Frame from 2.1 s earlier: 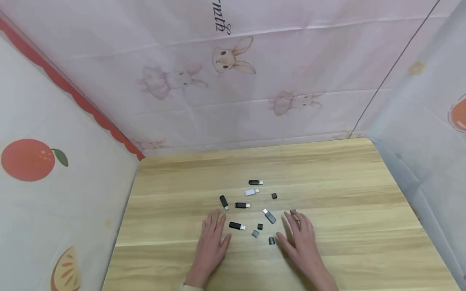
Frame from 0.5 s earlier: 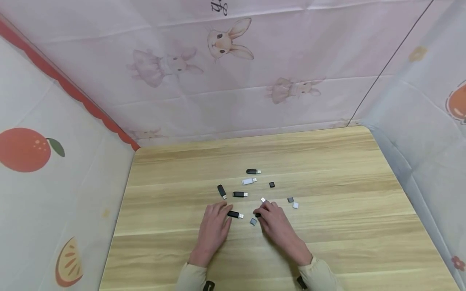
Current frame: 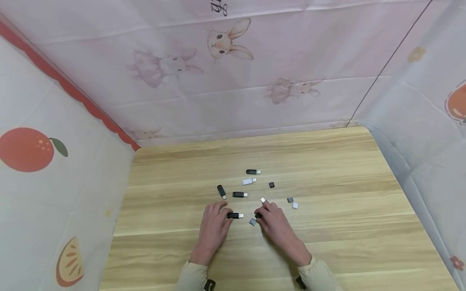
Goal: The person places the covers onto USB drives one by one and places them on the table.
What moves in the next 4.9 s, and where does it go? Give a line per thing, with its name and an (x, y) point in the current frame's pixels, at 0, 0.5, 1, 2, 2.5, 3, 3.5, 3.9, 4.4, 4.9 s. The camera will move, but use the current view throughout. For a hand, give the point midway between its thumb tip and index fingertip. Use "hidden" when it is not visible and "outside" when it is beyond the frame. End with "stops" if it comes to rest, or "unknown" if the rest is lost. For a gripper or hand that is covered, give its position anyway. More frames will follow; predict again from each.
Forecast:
black USB drive: (235, 215) (235, 216) (235, 215) (235, 213) (240, 213) (243, 213) stops
left hand: (229, 215) (229, 216) (230, 216) (231, 213) (236, 213) (237, 213) (238, 213) stops

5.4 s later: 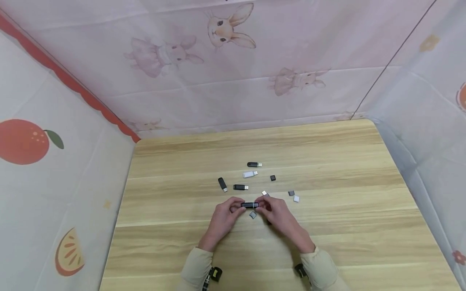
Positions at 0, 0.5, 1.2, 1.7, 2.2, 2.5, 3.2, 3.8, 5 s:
left hand: (242, 205) (241, 204) (241, 206) (241, 206) (240, 206) (248, 212) (250, 216) (250, 217) (251, 208)
right hand: (252, 206) (251, 205) (252, 206) (252, 205) (254, 205) (260, 201) (266, 200) stops

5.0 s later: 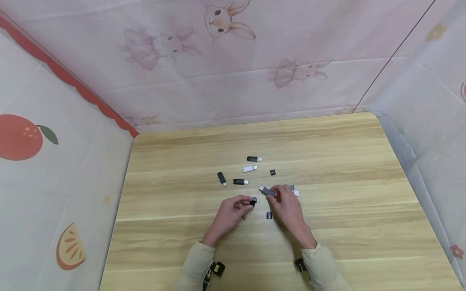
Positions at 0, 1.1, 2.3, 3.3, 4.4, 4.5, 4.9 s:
dark grey USB cap: (252, 203) (249, 204) (244, 203) (241, 201) stops
left hand: (250, 204) (246, 204) (242, 203) stops
right hand: (266, 194) (264, 192) (244, 182) (248, 181) (244, 184) (244, 184) (238, 178)

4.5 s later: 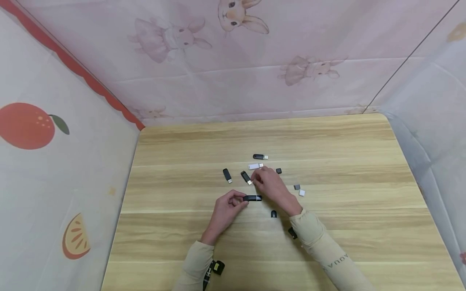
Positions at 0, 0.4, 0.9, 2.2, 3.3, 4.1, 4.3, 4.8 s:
dark grey rounded USB drive: (227, 175) (227, 175) (227, 175) (227, 175) (231, 177) (247, 177) (250, 182) (255, 193)
right hand: (249, 181) (243, 176) (246, 178) (235, 173) (230, 175) (246, 177) (249, 183) (255, 193)

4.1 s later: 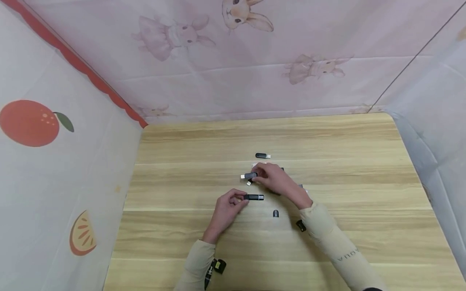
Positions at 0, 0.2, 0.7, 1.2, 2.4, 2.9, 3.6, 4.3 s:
dark grey USB cap: (246, 197) (246, 197) (246, 195) (248, 196) (247, 201) (248, 208) stops
dark grey rounded USB drive: (249, 176) (252, 181) (257, 193) (256, 196) (254, 200) (255, 208) (256, 205) (258, 206)
left hand: (244, 198) (245, 197) (244, 195) (247, 197) (246, 203) (247, 209) (243, 204) (237, 188)
right hand: (248, 176) (252, 182) (258, 193) (256, 198) (255, 203) (257, 209) (259, 206) (272, 197)

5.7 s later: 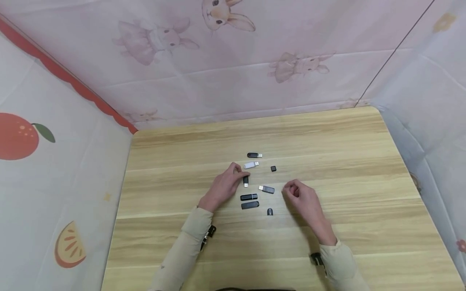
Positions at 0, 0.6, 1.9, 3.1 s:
black square USB cap: (274, 168) (274, 168) (274, 169) (261, 176)
right hand: (282, 189) (274, 197) (270, 168) (257, 178)

